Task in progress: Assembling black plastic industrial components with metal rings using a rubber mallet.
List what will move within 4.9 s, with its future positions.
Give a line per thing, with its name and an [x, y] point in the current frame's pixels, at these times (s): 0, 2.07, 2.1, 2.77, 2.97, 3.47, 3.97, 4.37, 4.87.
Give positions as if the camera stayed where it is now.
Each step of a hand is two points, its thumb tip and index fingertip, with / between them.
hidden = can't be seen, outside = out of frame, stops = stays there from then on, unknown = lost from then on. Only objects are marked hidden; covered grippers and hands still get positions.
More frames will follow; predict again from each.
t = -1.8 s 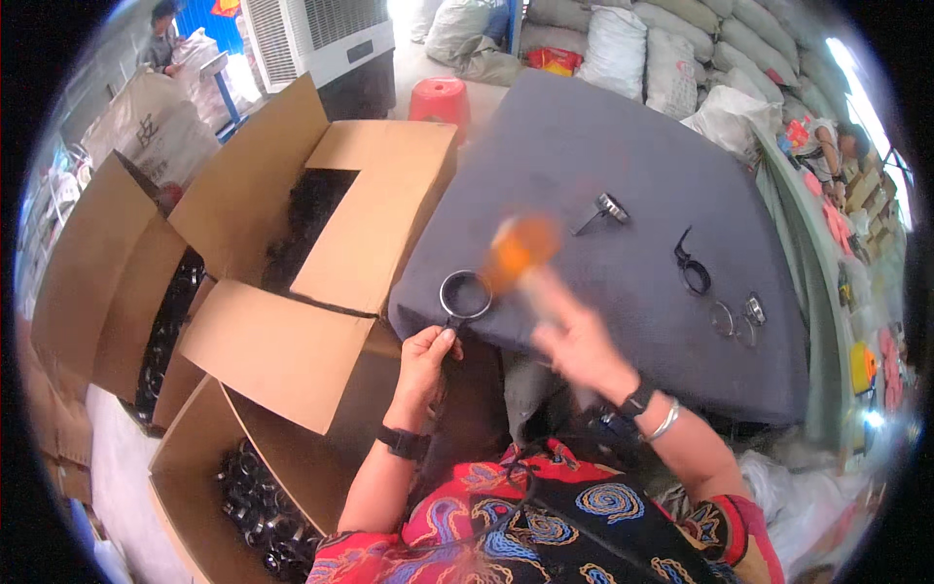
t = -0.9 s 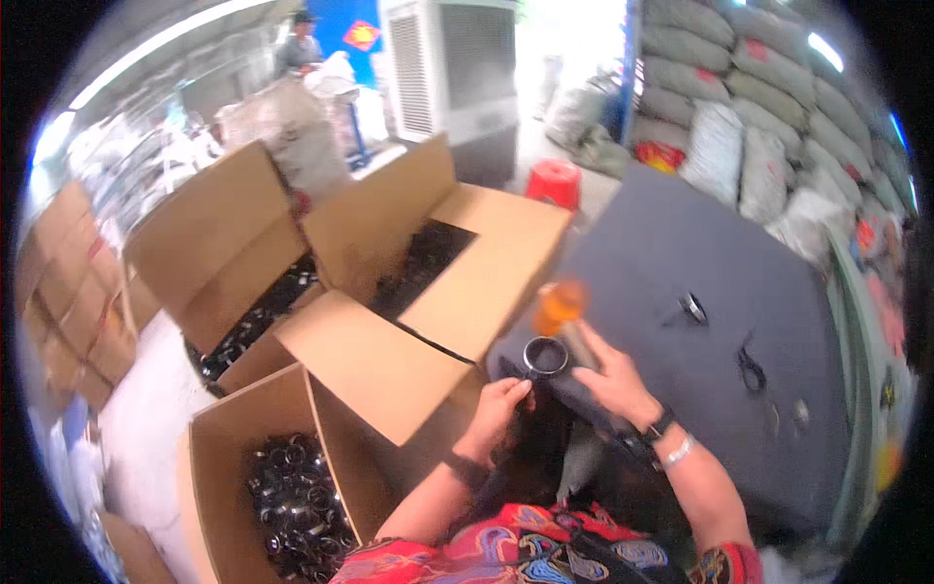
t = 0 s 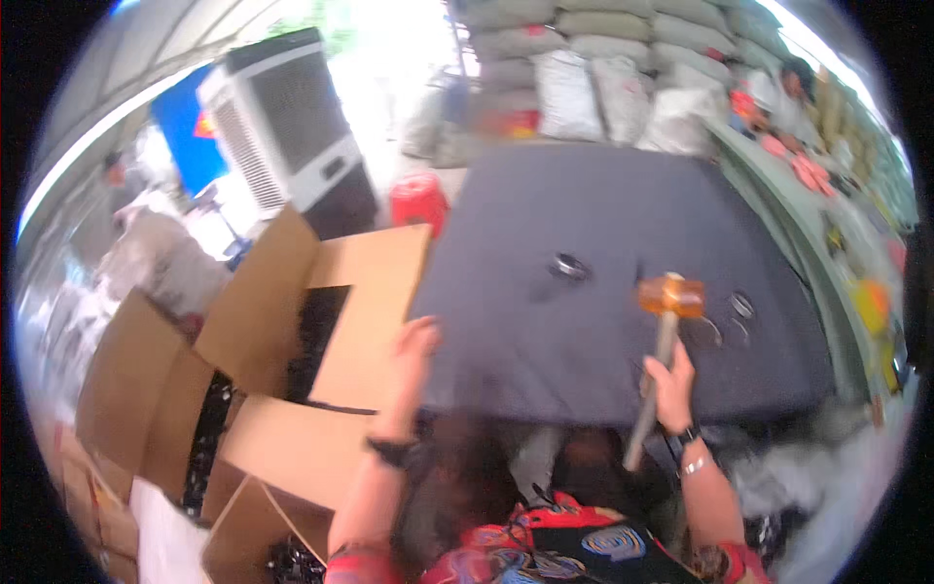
orange rubber mallet with wooden handle: [668, 321] [502, 362] [509, 363] [440, 372] [569, 293] [710, 337] [699, 337] [709, 337] [521, 347]
black plastic component with metal ring: [568, 267] [444, 382] [445, 385] [421, 396] [282, 439] hidden hidden hidden hidden
black plastic component with metal ring: [642, 285] [642, 285] [642, 285] [642, 285] [642, 285] [642, 285] [664, 299] [582, 311] [469, 387]
left hand: [429, 330]/[434, 322] [455, 414]/[462, 424] [456, 415]/[463, 425] [430, 419]/[439, 429] [325, 457]/[322, 457] [374, 360]/[378, 342] [631, 289]/[638, 282] [565, 335]/[557, 353] [454, 420]/[463, 431]
right hand: [651, 360]/[661, 332] [523, 398]/[521, 337] [523, 412]/[518, 355] [484, 412]/[458, 359] [571, 355]/[578, 300] [684, 372]/[699, 345] [671, 378]/[696, 344] [684, 376]/[700, 344] [548, 400]/[538, 336]

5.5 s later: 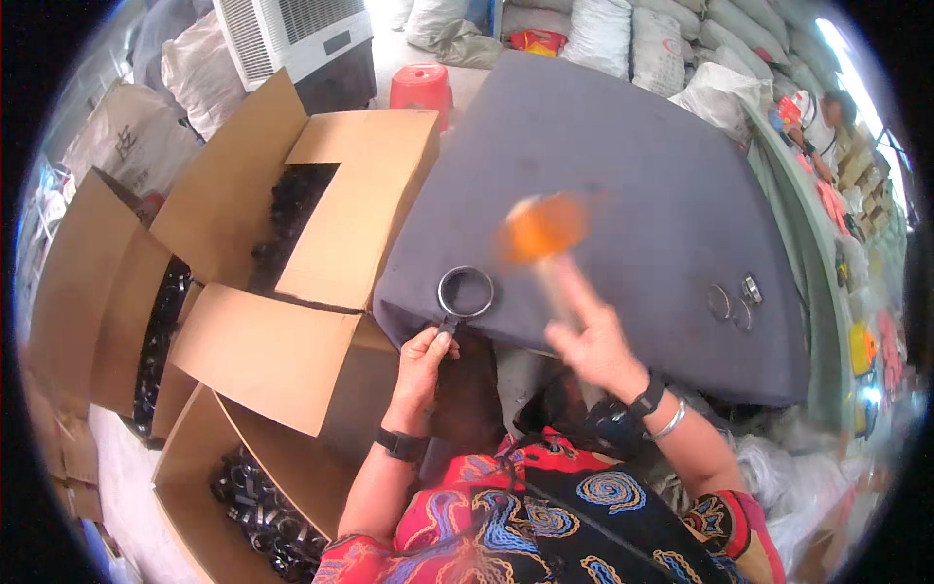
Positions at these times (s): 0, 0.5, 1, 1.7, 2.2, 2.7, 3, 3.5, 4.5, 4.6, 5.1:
orange rubber mallet with wooden handle: [549, 258] [486, 314] [617, 243] [781, 326] [777, 337] hidden hidden hidden hidden hidden hidden
black plastic component with metal ring: [466, 295] [456, 305] [185, 448] hidden hidden hidden hidden hidden hidden hidden hidden
large cardboard box flap: [358, 219] [358, 219] [358, 219] [358, 219] [358, 219] [358, 222] [378, 187] [435, 211] [522, 242] [518, 240] [515, 245]
left hand: [447, 336]/[454, 348] [448, 332]/[456, 343] [203, 442]/[205, 435] [282, 340]/[280, 325] [285, 277]/[279, 274] [288, 273]/[282, 278] [335, 242]/[335, 224] [425, 305]/[431, 245] [387, 274]/[379, 281] [389, 284]/[382, 286] [405, 288]/[386, 287]
right hand: [551, 336]/[553, 263] [527, 366]/[497, 311] [612, 306]/[631, 239] [772, 330]/[771, 330] [777, 328]/[783, 332] [727, 231]/[733, 211] [551, 137]/[546, 116] [301, 174]/[308, 176] [420, 244]/[419, 238] [419, 244]/[412, 236] [412, 255]/[403, 241]

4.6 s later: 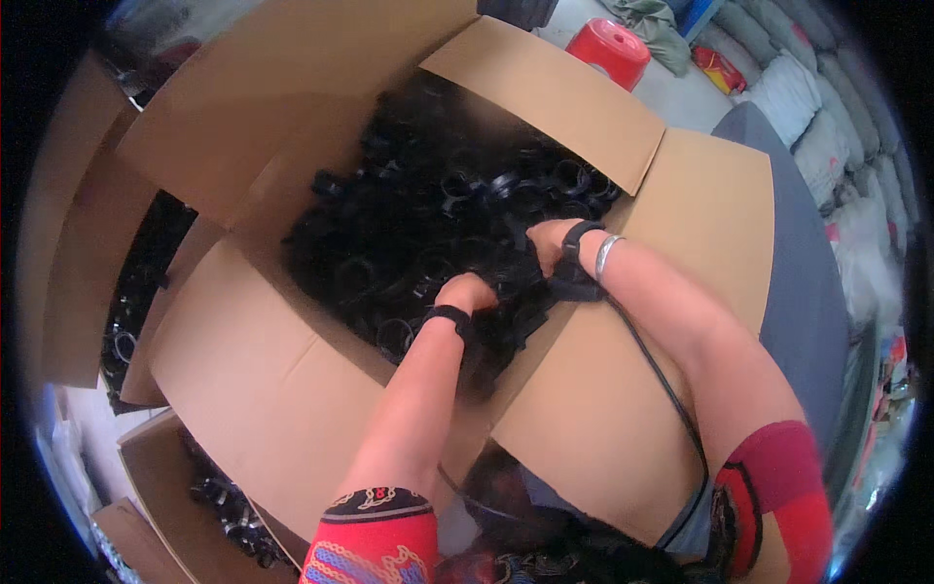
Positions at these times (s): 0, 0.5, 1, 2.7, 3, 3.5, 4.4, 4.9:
large cardboard box flap: [657, 328] [657, 345] [663, 343] [671, 340] [668, 341] [646, 320] [550, 220] [550, 220]
bunch of black plastic ring components: hidden hidden hidden [500, 285] [506, 269] [484, 222] [862, 150] [808, 382]
left hand: [492, 306]/[477, 296] [510, 321]/[480, 296] [508, 323]/[481, 301] [527, 326]/[509, 316] [528, 317]/[510, 307] [506, 275]/[493, 249] [848, 225]/[844, 156] [800, 410]/[802, 383]
right hand: [553, 273]/[541, 246] [545, 292]/[530, 249] [539, 311]/[533, 288] [535, 314]/[542, 304] [539, 292]/[544, 277] [529, 250]/[530, 232] [890, 270]/[882, 219] [807, 411]/[811, 393]

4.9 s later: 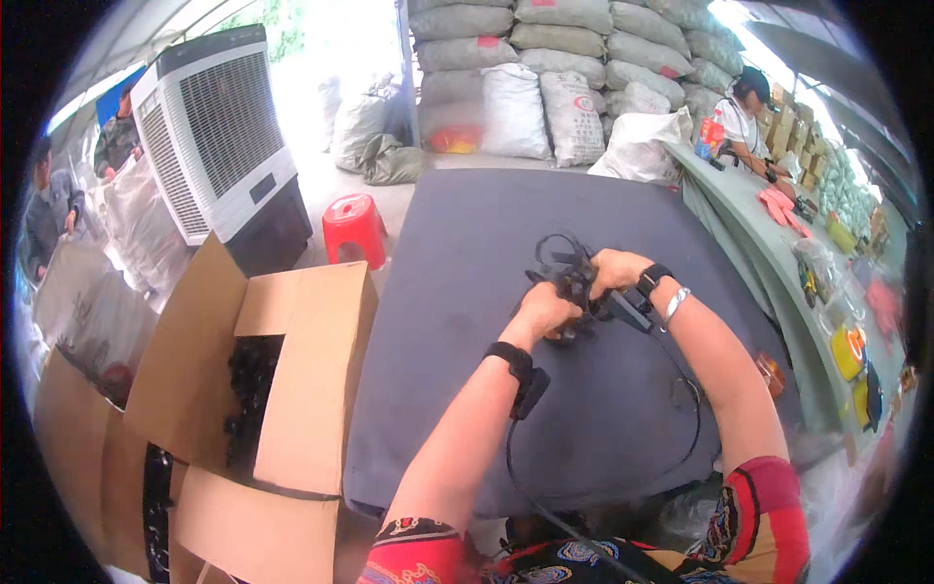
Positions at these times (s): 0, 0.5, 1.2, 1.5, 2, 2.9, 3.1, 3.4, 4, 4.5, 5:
large cardboard box flap: [311, 380] [311, 380] [311, 380] [311, 380] [323, 401] [355, 395] [424, 376] [439, 381] [466, 374] [473, 372] [472, 364]
bunch of black plastic ring components: hidden hidden hidden hidden hidden hidden hidden [297, 438] [324, 444] [333, 449] [331, 449]
left hand: [574, 312]/[566, 296] [565, 310]/[553, 298] [546, 298]/[554, 285] [442, 350]/[444, 331] [269, 455]/[257, 456] [377, 488]/[378, 450] [315, 454]/[324, 448] [283, 429]/[279, 432] [310, 447]/[301, 451] [318, 455]/[310, 457] [323, 451]/[317, 453]
right hand: [591, 302]/[591, 287] [601, 308]/[604, 284] [621, 308]/[622, 283] [595, 284]/[592, 252] [416, 347]/[398, 312] [269, 415]/[272, 405] [312, 435]/[316, 421] [329, 452]/[336, 439] [346, 456]/[332, 424] [346, 462]/[345, 434] [336, 465]/[333, 436]

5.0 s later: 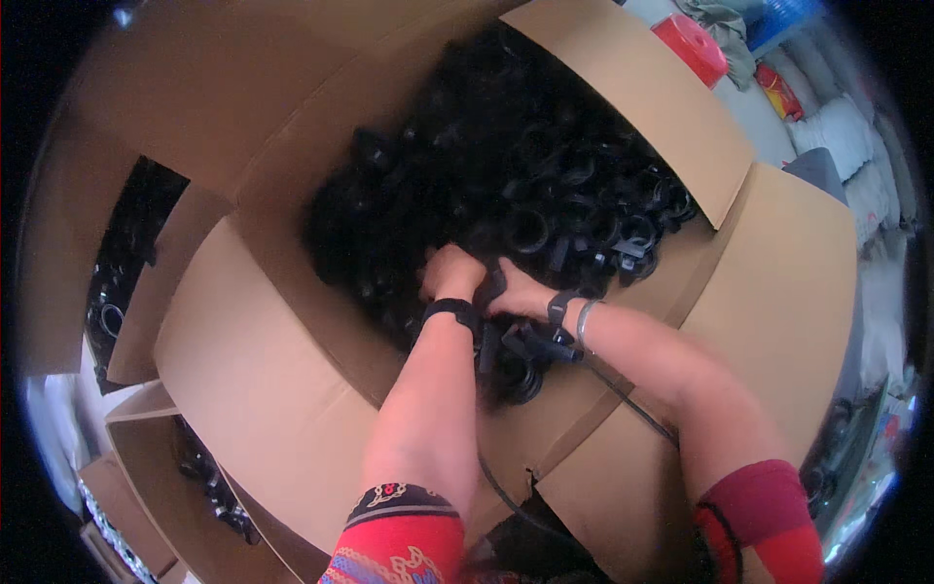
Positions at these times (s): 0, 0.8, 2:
large cardboard box flap: [722, 380] [703, 376] [702, 350]
bunch of black plastic ring components: [487, 280] [490, 180] [809, 465]
left hand: [471, 269]/[454, 257] [487, 166]/[467, 126] [812, 457]/[826, 406]
right hand: [480, 312]/[497, 257] [485, 207]/[520, 141] [794, 482]/[834, 464]

